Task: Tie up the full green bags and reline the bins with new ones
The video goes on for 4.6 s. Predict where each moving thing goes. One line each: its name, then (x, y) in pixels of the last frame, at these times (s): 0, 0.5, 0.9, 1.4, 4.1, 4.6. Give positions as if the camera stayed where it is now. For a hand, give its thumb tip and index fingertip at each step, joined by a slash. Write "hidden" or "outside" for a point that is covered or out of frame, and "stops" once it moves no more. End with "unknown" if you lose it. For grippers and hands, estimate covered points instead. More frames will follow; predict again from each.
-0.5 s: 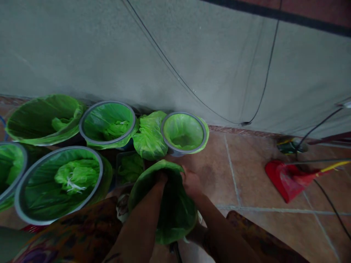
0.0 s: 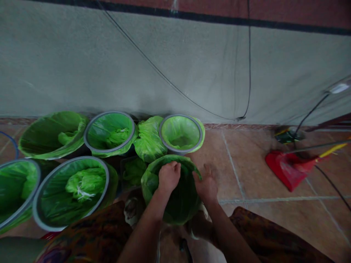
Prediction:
left hand: (178, 165)/(178, 170) (167, 161)/(166, 159) (168, 164)/(165, 150) (155, 170)/(156, 170) (169, 167)/(166, 152) (169, 153)/(169, 152)
right hand: (195, 171)/(203, 164) (188, 167)/(187, 164) (194, 176)/(200, 167) (179, 163)/(177, 160) (194, 172)/(192, 169) (185, 160)/(182, 158)

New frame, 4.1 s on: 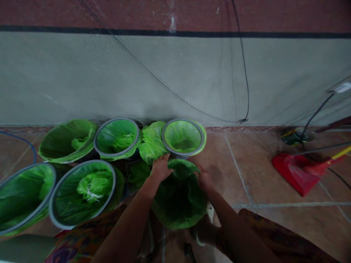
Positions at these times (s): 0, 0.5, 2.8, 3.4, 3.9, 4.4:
left hand: (172, 170)/(168, 155) (171, 156)/(171, 155) (159, 179)/(153, 167) (166, 169)/(165, 168) (163, 170)/(160, 159) (150, 163)/(147, 157)
right hand: (197, 175)/(194, 171) (187, 163)/(185, 160) (193, 175)/(195, 167) (181, 168)/(179, 165) (197, 146)/(202, 149) (203, 146)/(204, 148)

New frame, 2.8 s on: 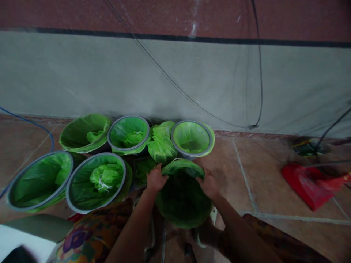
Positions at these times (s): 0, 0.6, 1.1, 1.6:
left hand: (166, 176)/(161, 164) (173, 167)/(173, 167) (171, 168)/(168, 156) (160, 159)/(158, 154)
right hand: (199, 176)/(202, 168) (188, 167)/(186, 164) (205, 147)/(210, 150) (212, 148)/(213, 150)

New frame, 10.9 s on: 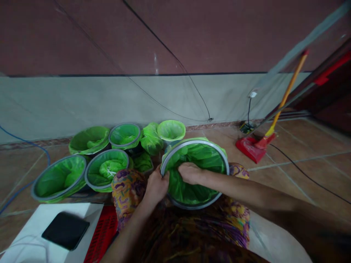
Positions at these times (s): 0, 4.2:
green bin liner bag: (195, 172) (205, 183)
blue plastic bin: (193, 172) (200, 180)
gray bin rim ring: (195, 175) (205, 184)
left hand: (167, 172)/(168, 167) (175, 191)/(178, 181)
right hand: (183, 168)/(183, 177) (202, 176)/(198, 173)

